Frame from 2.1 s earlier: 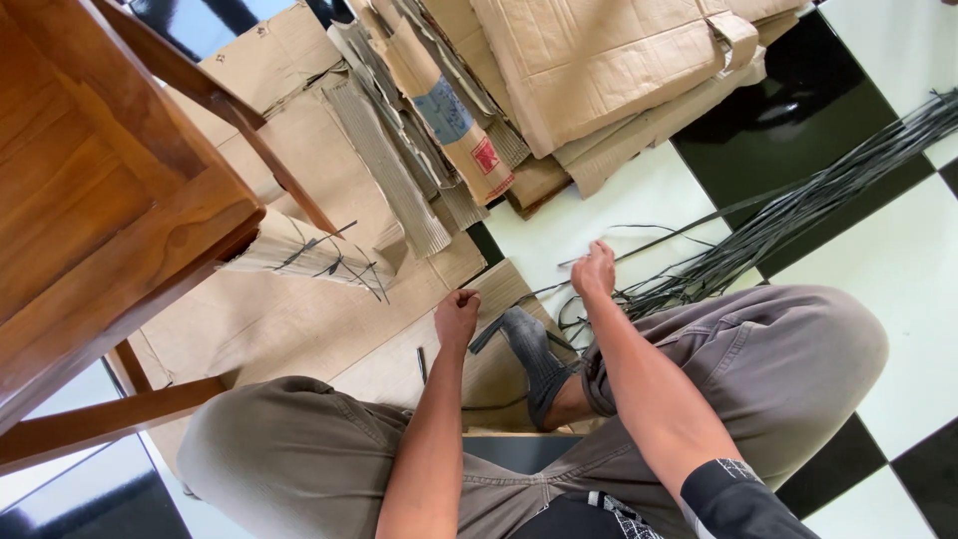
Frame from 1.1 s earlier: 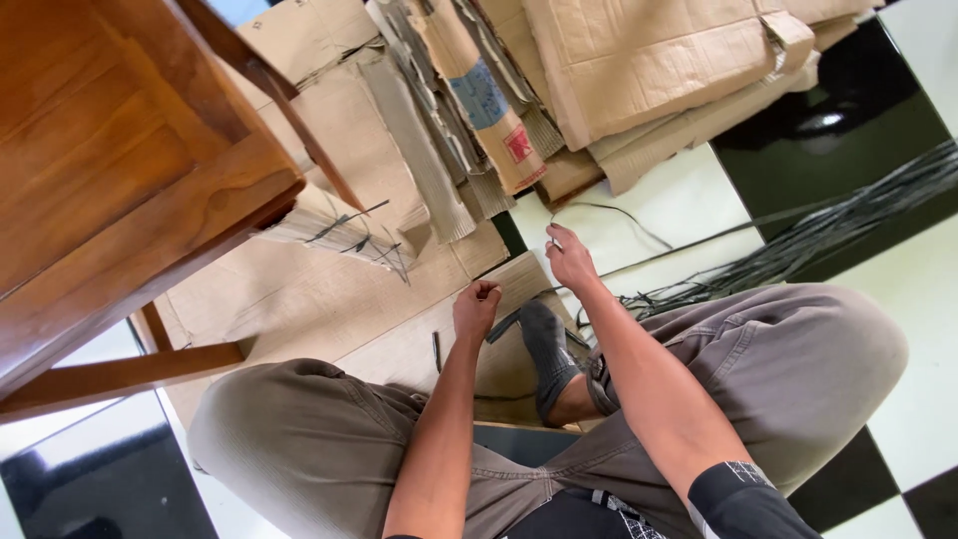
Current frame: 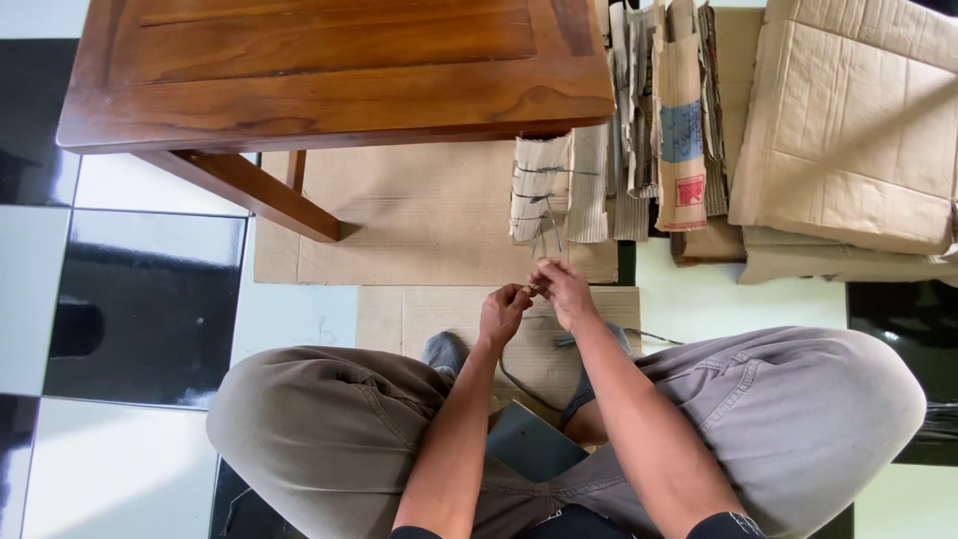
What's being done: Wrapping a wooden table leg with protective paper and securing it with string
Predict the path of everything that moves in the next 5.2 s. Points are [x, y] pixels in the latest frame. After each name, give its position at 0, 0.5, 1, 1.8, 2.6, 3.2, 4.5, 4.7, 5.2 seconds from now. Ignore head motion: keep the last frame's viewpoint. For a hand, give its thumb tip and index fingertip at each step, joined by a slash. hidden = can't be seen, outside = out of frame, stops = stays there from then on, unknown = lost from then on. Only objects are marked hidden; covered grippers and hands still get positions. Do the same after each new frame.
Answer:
short black string: [533, 289] [526, 229] [528, 243] [507, 241] [503, 244] [512, 254] [511, 262] stops
left hand: [527, 291]/[532, 295] [511, 249]/[492, 225] [492, 226]/[496, 217] [479, 243]/[486, 240] [480, 240]/[484, 236] [506, 260]/[505, 259] [512, 257]/[510, 258] stops
right hand: [538, 263]/[542, 264] [561, 187]/[565, 186] [553, 242]/[552, 222] [525, 244]/[526, 242] [516, 265]/[512, 264] [527, 261]/[526, 272] [517, 278]/[517, 279] [516, 279]/[510, 278] [523, 263]/[518, 260]

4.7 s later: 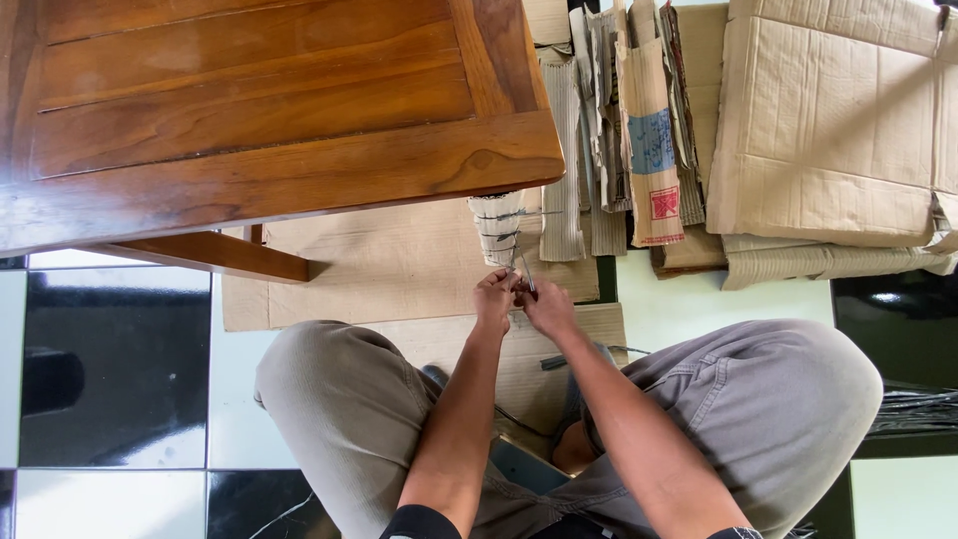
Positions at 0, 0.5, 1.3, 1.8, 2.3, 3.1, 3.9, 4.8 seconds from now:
right hand: [522, 295]/[517, 293] [529, 278]/[523, 275] [539, 295]/[536, 297] [531, 281]/[528, 271] [527, 277]/[523, 274] [527, 271]/[526, 275] [531, 277]/[526, 274] [549, 249]/[550, 252]

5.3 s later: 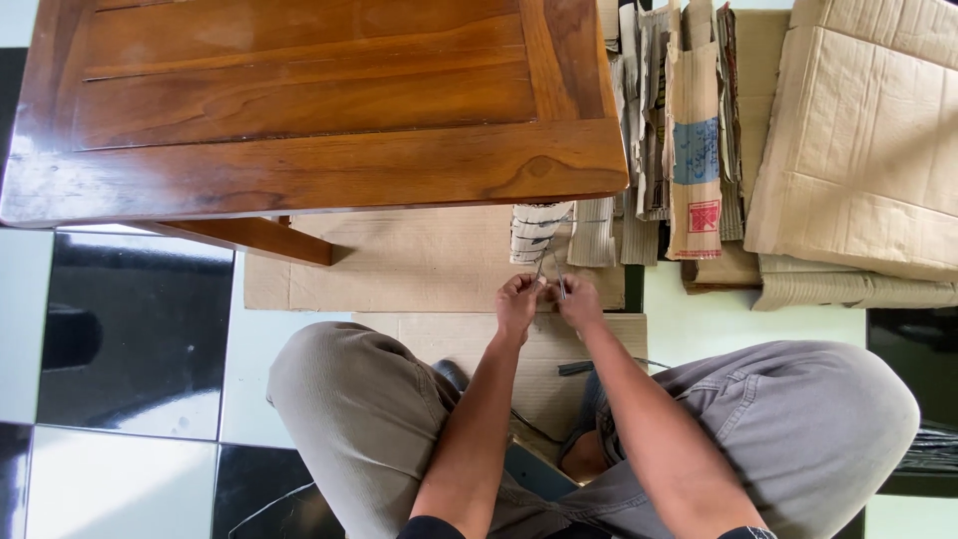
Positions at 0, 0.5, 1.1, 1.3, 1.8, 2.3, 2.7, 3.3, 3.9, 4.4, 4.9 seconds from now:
right hand: [551, 286]/[551, 287] [545, 267]/[550, 266] [546, 270]/[543, 267] stops

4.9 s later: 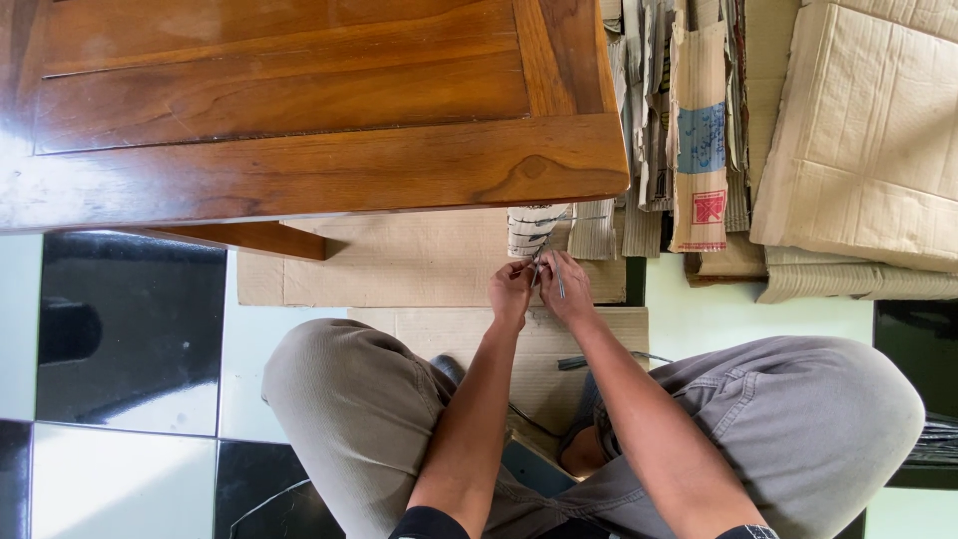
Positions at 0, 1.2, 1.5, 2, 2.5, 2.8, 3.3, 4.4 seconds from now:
corrugated paper strip: [593, 225] [593, 225] [593, 225] [593, 225] [593, 225] [618, 200] [603, 203] [619, 185]
left hand: [532, 267]/[533, 263] [539, 258]/[537, 261] [537, 262]/[531, 261] [525, 275]/[527, 273] [464, 223]/[470, 230] [460, 254]/[465, 241] [480, 298]/[486, 278] [492, 292]/[497, 271]
right hand: [542, 269]/[540, 265] [546, 269]/[550, 273] [546, 271]/[547, 275] [553, 288]/[552, 288] [622, 242]/[620, 237] [618, 236]/[631, 224] [611, 257]/[612, 244] [640, 236]/[641, 228]

